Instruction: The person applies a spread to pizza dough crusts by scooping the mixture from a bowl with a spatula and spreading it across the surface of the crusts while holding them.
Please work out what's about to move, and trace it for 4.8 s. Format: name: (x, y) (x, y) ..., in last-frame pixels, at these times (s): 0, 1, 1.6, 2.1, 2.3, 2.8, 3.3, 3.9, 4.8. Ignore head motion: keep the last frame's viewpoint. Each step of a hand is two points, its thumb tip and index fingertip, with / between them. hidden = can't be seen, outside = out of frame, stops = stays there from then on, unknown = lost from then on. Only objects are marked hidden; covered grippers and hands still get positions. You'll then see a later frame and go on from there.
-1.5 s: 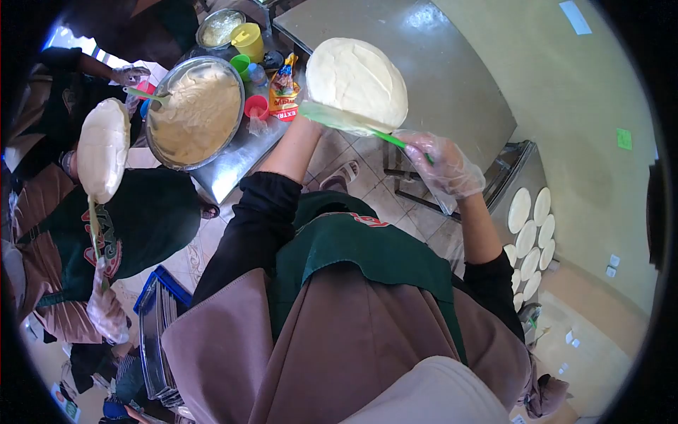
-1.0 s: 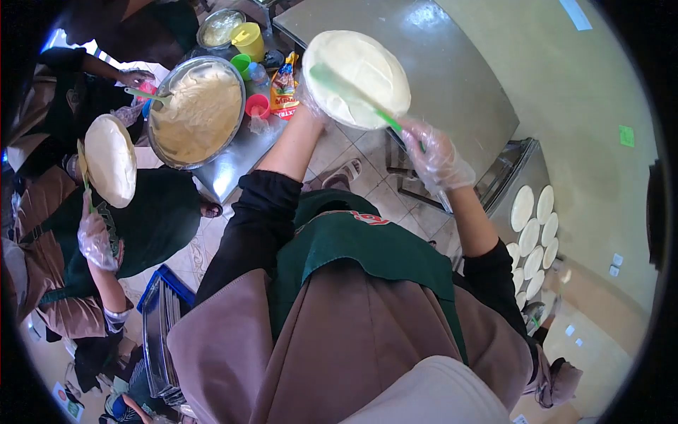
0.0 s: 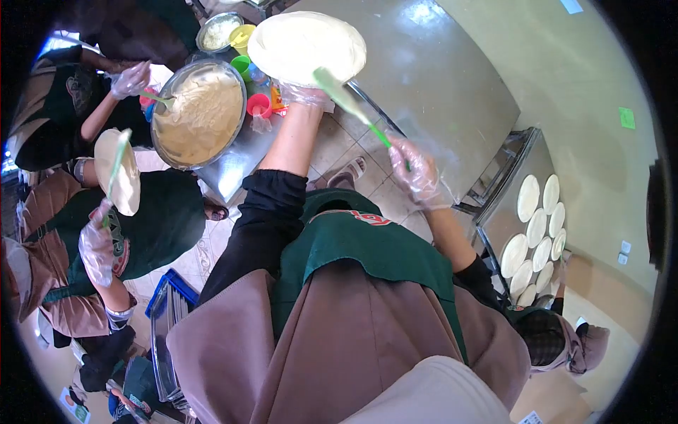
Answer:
green spatula: (363, 118) (422, 103) (482, 200) (526, 211) (528, 211) (542, 217) (538, 225) (539, 248) (542, 271)
round pizza crust: (307, 49) (333, 54) (442, 114) (490, 185) (494, 194) (507, 192) (513, 179) (547, 160) (542, 166)
left hand: (285, 42)/(307, 27) (298, 50)/(322, 36) (422, 107)/(437, 96) (494, 181)/(497, 172) (500, 187)/(504, 184) (517, 175)/(522, 184) (523, 167)/(523, 172) (547, 148)/(551, 150) (540, 227)/(533, 226)
right hand: (393, 152)/(390, 139) (421, 145)/(421, 137) (481, 231)/(480, 221) (521, 237)/(520, 230) (524, 236)/(523, 230) (539, 236)/(538, 232) (532, 246)/(531, 240) (535, 268)/(532, 263) (538, 287)/(535, 281)

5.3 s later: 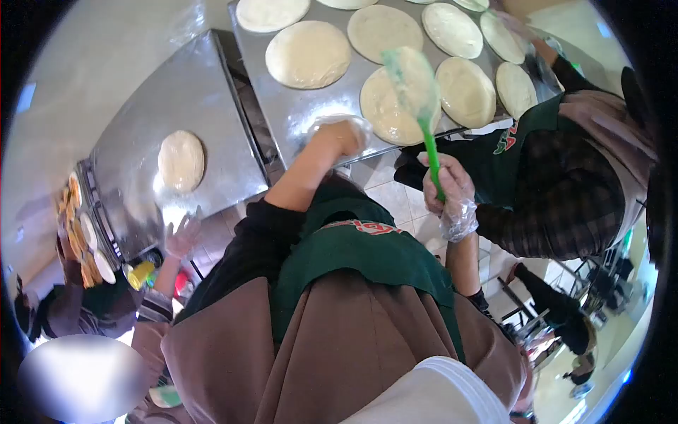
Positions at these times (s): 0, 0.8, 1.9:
green spatula: (424, 119) (424, 162) (465, 140)
left hand: (361, 142)/(357, 141) (364, 173)/(364, 168) (392, 20)/(385, 21)
right hand: (439, 169)/(424, 163) (440, 214)/(425, 205) (481, 180)/(468, 170)

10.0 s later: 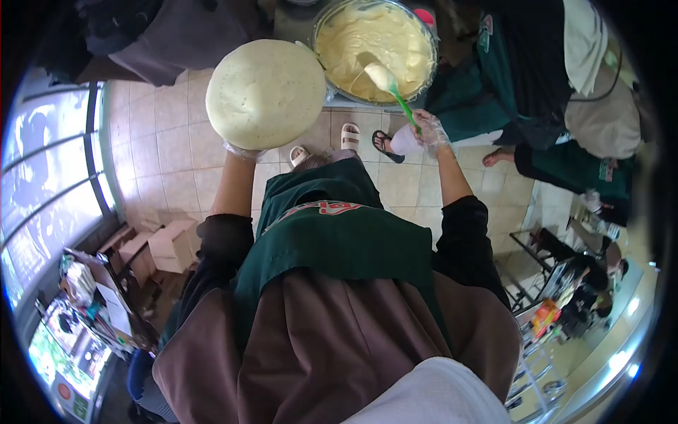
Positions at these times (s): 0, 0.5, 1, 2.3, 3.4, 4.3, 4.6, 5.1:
green spatula: (393, 90) (423, 88) (393, 107) (425, 120) (446, 84) (397, 89) (354, 101) (353, 103)
round pizza crust: (266, 94) (340, 71) (382, 40) (386, 40) (384, 41) (377, 54) (381, 58) (379, 64)
left hand: (228, 111)/(246, 90) (310, 55)/(341, 43) (350, 26)/(391, 20) (393, 70)/(382, 24) (377, 61)/(362, 17) (327, 29)/(363, 17) (331, 32)/(376, 22) unknown
right hand: (412, 114)/(409, 116) (433, 127)/(429, 123) (415, 167)/(417, 153) (447, 167)/(449, 154) (449, 140)/(452, 124) (419, 135)/(418, 118) (398, 143)/(397, 124) (407, 145)/(402, 130)

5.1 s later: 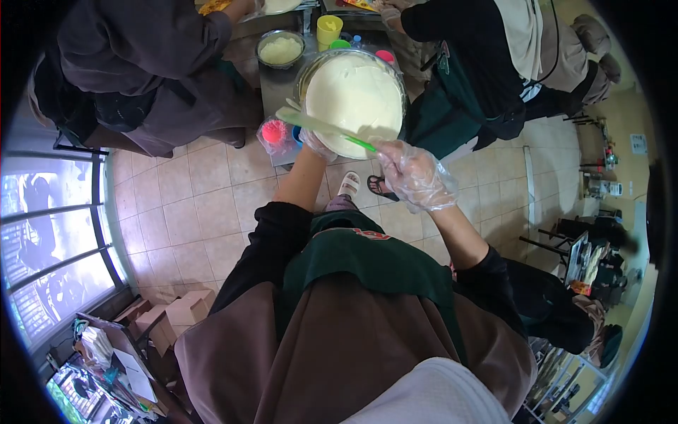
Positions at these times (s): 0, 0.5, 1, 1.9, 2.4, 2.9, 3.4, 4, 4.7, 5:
green spatula: (339, 132) (353, 108) (355, 106) (393, 99) (394, 92) (411, 95) (407, 113) (355, 94) (317, 170) (355, 138)
round pizza crust: (352, 103) (352, 108) (352, 113) (348, 114) (344, 114) (340, 116) (322, 118) (325, 129) (327, 145) (326, 139)
right hand: (387, 154)/(380, 143) (383, 141)/(379, 129) (385, 141)/(381, 129) (411, 136)/(409, 125) (420, 126)/(416, 111) (440, 129)/(439, 115) (438, 146)/(438, 138) (397, 119)/(394, 113) (359, 194)/(354, 184) (380, 176)/(375, 163)

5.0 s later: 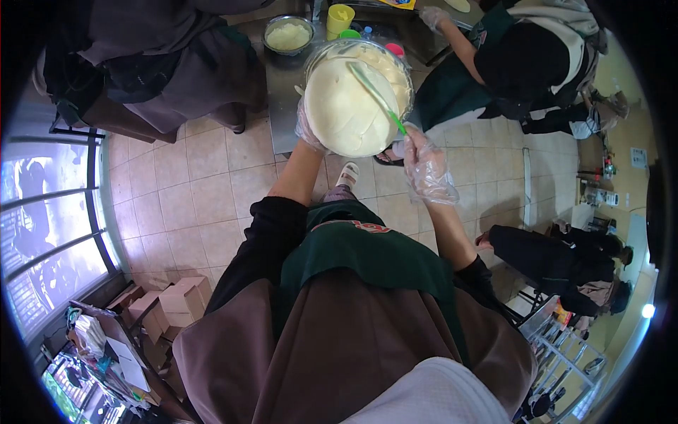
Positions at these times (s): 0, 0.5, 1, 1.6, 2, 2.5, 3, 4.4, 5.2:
green spatula: (383, 104) (385, 99) (381, 97) (391, 104) (405, 114) (416, 126) (454, 102) (423, 113) (396, 134)
round pizza crust: (351, 107) (353, 103) (350, 91) (349, 85) (340, 81) (351, 80) (359, 86) (370, 49) (372, 55)
left hand: (319, 89)/(334, 80) (321, 85)/(336, 73) (317, 74)/(332, 62) (312, 70)/(328, 56) (314, 72)/(324, 57) (331, 92)/(330, 63) (320, 78)/(337, 67) (371, 55)/(358, 29) (372, 65)/(351, 37)
right hand: (406, 142)/(402, 129) (409, 136)/(406, 124) (410, 134)/(404, 122) (423, 139)/(419, 129) (431, 156)/(426, 146) (436, 168)/(433, 158) (473, 138)/(469, 129) (436, 153)/(435, 143) (426, 167)/(424, 155)

